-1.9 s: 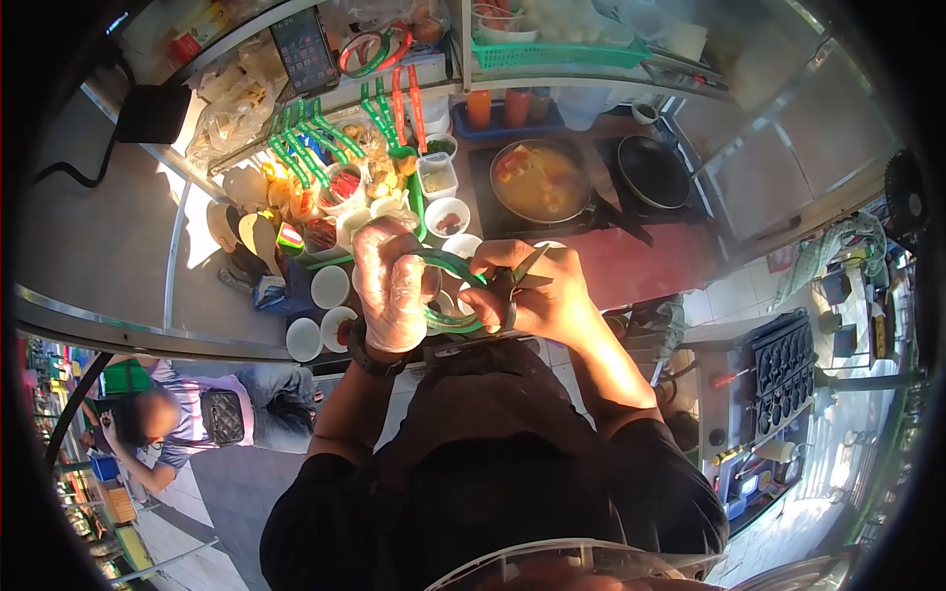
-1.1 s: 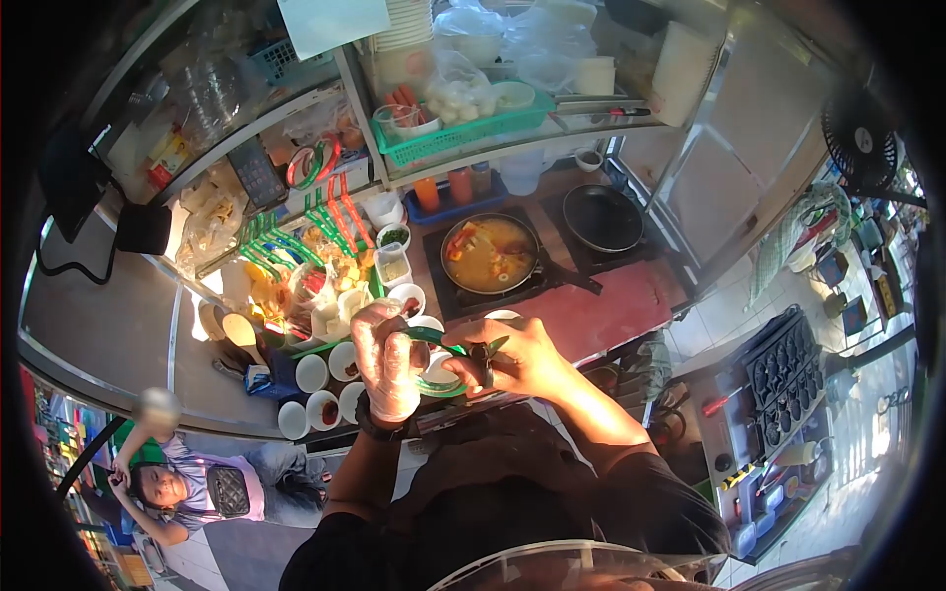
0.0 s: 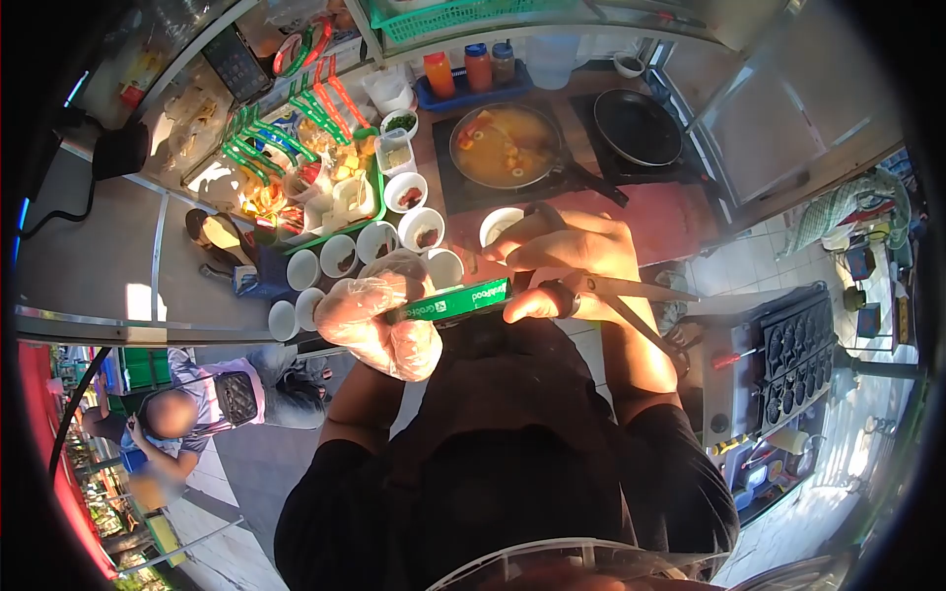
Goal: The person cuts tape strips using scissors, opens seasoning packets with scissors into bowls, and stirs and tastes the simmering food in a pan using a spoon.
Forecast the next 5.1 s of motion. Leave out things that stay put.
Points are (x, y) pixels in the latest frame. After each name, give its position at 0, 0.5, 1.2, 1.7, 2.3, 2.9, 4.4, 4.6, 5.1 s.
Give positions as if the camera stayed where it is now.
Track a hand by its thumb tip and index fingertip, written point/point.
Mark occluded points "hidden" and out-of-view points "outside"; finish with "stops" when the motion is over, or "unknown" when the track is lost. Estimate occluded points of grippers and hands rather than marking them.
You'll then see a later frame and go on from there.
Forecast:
green printed tape roll: (451, 303) (404, 243) (340, 244) (333, 265) (326, 287) (540, 252) (644, 258) (641, 250) (643, 249)
black-handled scissors: (594, 288) (504, 230) (382, 280) (307, 304) (313, 337) (533, 337) (610, 343) stops
kitchen knife: (643, 4) (643, 4) (643, 4) (643, 4) (643, 4) (643, 4) (652, 233) (658, 208) (656, 209)
left hand: (413, 327)/(360, 285) (430, 298)/(391, 295) (377, 308)/(363, 296) (276, 308)/(294, 290) (310, 306)/(336, 312) (553, 300)/(563, 303) (652, 316)/(654, 289) (644, 316)/(652, 292) (642, 310)/(659, 305)
right hand: (504, 317)/(508, 255) (432, 293)/(449, 225) (342, 295)/(355, 268) (308, 320)/(306, 297) (602, 15)/(600, 6) (680, 20)/(670, 13) (658, 294)/(683, 232) (664, 283)/(690, 221) (660, 281)/(687, 219)

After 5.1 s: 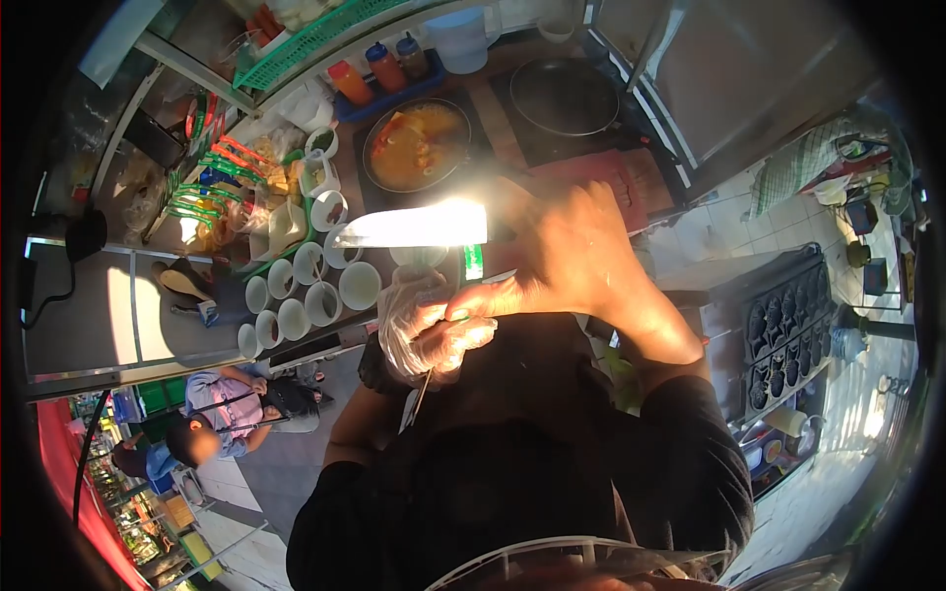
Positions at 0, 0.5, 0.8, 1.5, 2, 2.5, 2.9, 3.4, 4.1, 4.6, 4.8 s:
green printed tape roll: (471, 264) (468, 269) (456, 269) (454, 270) (460, 292) (461, 291) (461, 293) (461, 288) (462, 272) (466, 285) (456, 280)
black-handled scissors: (429, 377) (429, 387) (432, 391) (441, 397) (449, 410) (449, 406) (448, 407) (449, 398) (452, 386) stops
kitchen knife: (451, 225) (453, 232) (456, 228) (451, 299) (451, 256) (454, 257) (454, 258) (454, 257) (457, 235) (448, 256) (473, 225)
left hand: (479, 333)/(490, 331) (485, 339)/(487, 326) (489, 342)/(491, 330) (478, 354)/(481, 340) (497, 355)/(500, 363) (502, 355)/(498, 354) (486, 352)/(486, 344) (503, 347)/(501, 349) (498, 331)/(495, 328) (479, 326)/(479, 332) (489, 335)/(491, 329)
right hand: (452, 314)/(516, 222) (455, 321)/(519, 220) (455, 324)/(521, 218) (462, 351)/(516, 270) (462, 350)/(519, 245) (458, 341)/(517, 246) (463, 351)/(520, 256) (460, 338)/(514, 244) (451, 318)/(515, 235) (460, 332)/(502, 244) (480, 310)/(518, 217)

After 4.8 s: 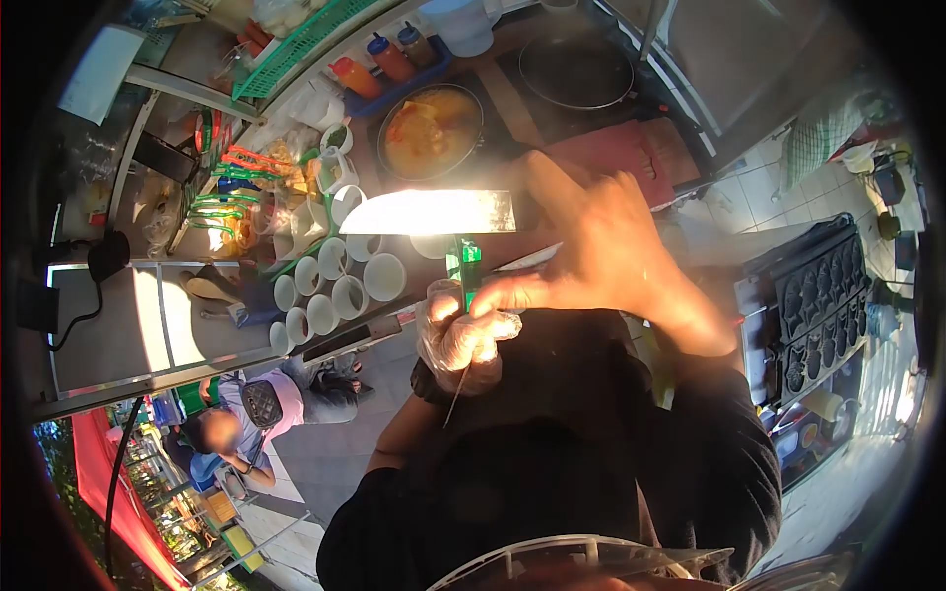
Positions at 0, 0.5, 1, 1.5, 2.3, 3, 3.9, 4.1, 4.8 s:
green printed tape roll: (464, 269) (451, 248) (419, 252) (299, 335) (222, 337) (243, 258) (267, 241) (267, 249) (274, 239)
black-handled scissors: (461, 383) (465, 358) (395, 361) (303, 390) (216, 393) (264, 306) (268, 268) (269, 259) (284, 218)
kitchen knife: (470, 211) (478, 162) (455, 98) outside hidden hidden hidden hidden hidden
left hand: (500, 324)/(504, 317) (489, 293)/(494, 288) (418, 308)/(421, 284) (267, 379)/(274, 357) (214, 378)/(222, 362) (244, 267)/(245, 245) (263, 246)/(267, 232) (253, 246)/(265, 230) (262, 232)/(265, 215)
right hand: (481, 301)/(517, 199) (480, 228)/(497, 207) (485, 142)/(497, 104) outside (221, 300)/(235, 299) (190, 182)/(183, 176) (269, 270)/(255, 267) (276, 263)/(258, 252) (290, 225)/(289, 214)

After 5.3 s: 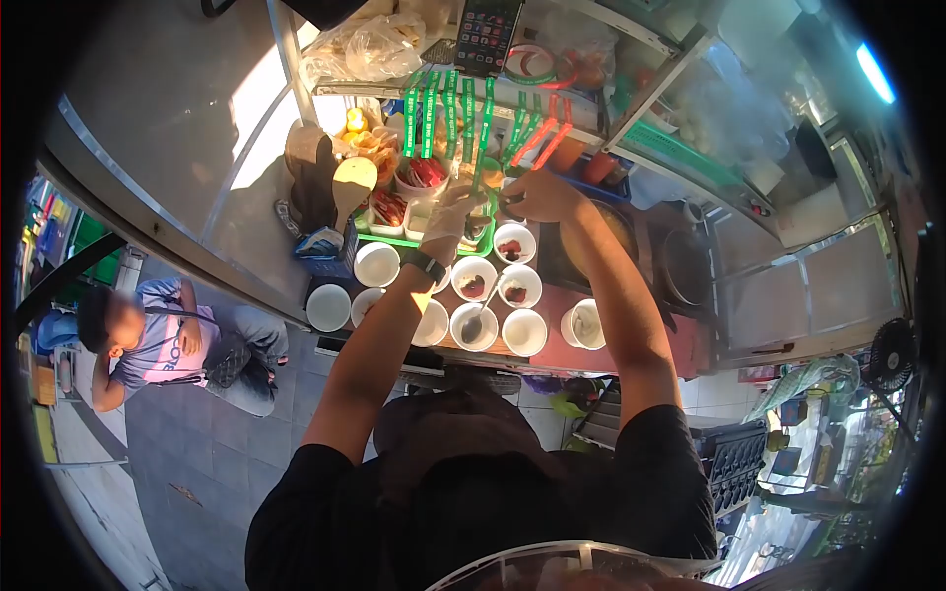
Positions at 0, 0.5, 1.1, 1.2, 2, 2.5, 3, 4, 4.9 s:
green printed tape roll: (476, 222) (475, 230) (496, 198) (496, 194) (486, 221) (485, 221) (495, 215) (542, 81) (535, 80)
black-handled scissors: (504, 197) (510, 182) (509, 60) (500, 55) (528, 200) (534, 226) (532, 78) (595, 108) (587, 111)
red printed tape roll: (550, 69) (550, 69) (550, 69) (550, 69) (550, 69) (550, 69) (559, 79) (579, 101) (577, 91)
left hand: (482, 197)/(481, 191) (472, 215)/(479, 198) (499, 213)/(500, 182) (503, 210)/(501, 178) (487, 211)/(489, 194) (482, 217)/(484, 200) (498, 223)/(496, 204) (545, 102)/(565, 81) (562, 2)/outside
right hand: (509, 211)/(505, 206) (514, 222)/(523, 201) (526, 80)/(524, 72) (518, 68)/(514, 61) (527, 230)/(552, 219) (542, 251)/(549, 232) (557, 76)/(549, 69) (617, 98)/(612, 98) (617, 103)/(602, 95)

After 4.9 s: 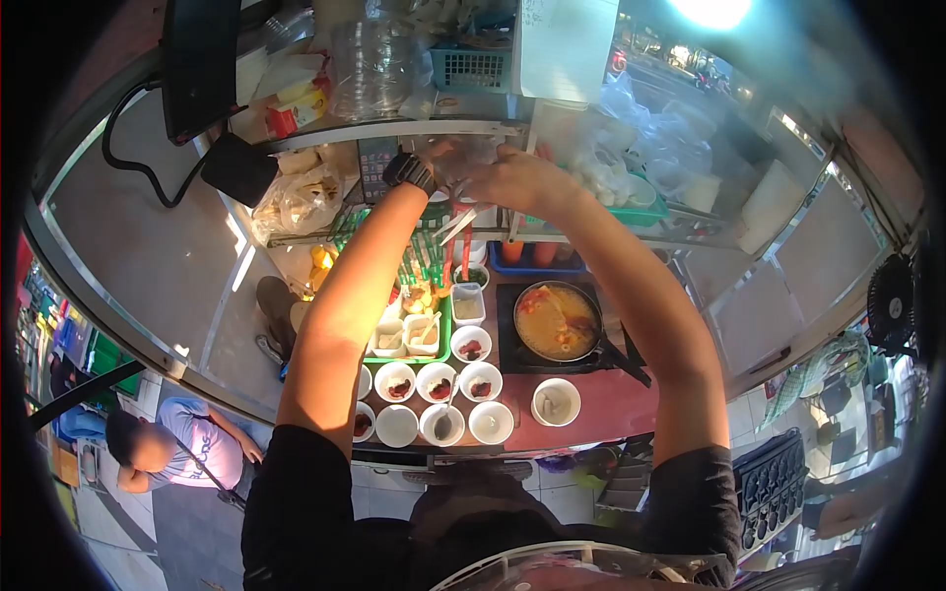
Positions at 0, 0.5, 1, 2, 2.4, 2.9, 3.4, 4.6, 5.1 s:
black-handled scissors: (467, 217) (502, 293) (538, 347) (437, 202) (443, 203) (458, 223) (513, 314) (517, 376) (542, 302)
red printed tape roll: (467, 197) (492, 249) (532, 289) (476, 307) (485, 300) (483, 316) (483, 320) (479, 351) (500, 352)
left hand: (434, 117)/(440, 112) (480, 141)/(486, 131) (499, 338)/(523, 297) (489, 336)/(488, 327) (496, 317)/(489, 296) (488, 312)/(490, 313) (486, 307)/(483, 297) (475, 337)/(477, 327) (500, 344)/(508, 337)
right hand: (491, 199)/(478, 196) (522, 271)/(517, 265) (558, 330)/(546, 321) (468, 196)/(455, 191) (466, 199)/(456, 193) (488, 250)/(476, 228) (514, 340)/(534, 327) (513, 397)/(535, 382) (538, 336)/(544, 328)

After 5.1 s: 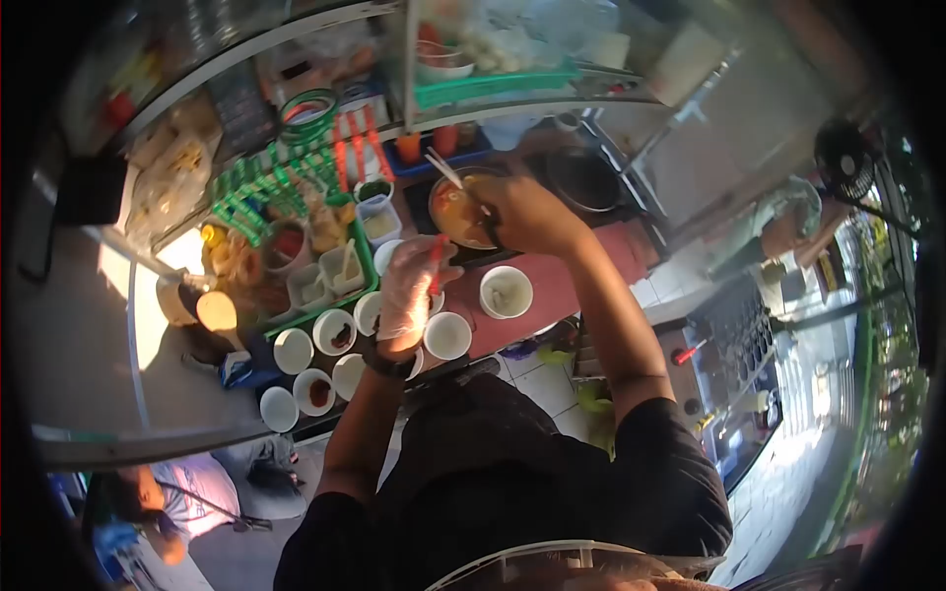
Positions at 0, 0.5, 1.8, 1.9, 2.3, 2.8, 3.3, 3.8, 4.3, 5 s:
black-handled scissors: (467, 194) (389, 207) hidden hidden (458, 208) (442, 223) (470, 246) (421, 369) (273, 386) hidden
red printed tape roll: (435, 263) (413, 243) (413, 232) (417, 231) (412, 235) (416, 237) (401, 267) (306, 96) stops
left hand: (432, 255)/(437, 244) (421, 261)/(406, 234) (425, 229)/(408, 212) (427, 229)/(411, 213) (419, 230)/(405, 218) (414, 227)/(406, 218) (406, 258)/(406, 245) (314, 98)/(330, 73) (540, 411)/(550, 340) (432, 370)/(421, 369)
right hand: (473, 233)/(478, 223) (413, 213)/(411, 209) (331, 113)/(335, 108) (353, 128)/(352, 124) (470, 247)/(469, 217) (444, 244)/(460, 224) (479, 275)/(487, 245) (435, 384)/(430, 366) (281, 382)/(273, 393) (533, 233)/(532, 221)

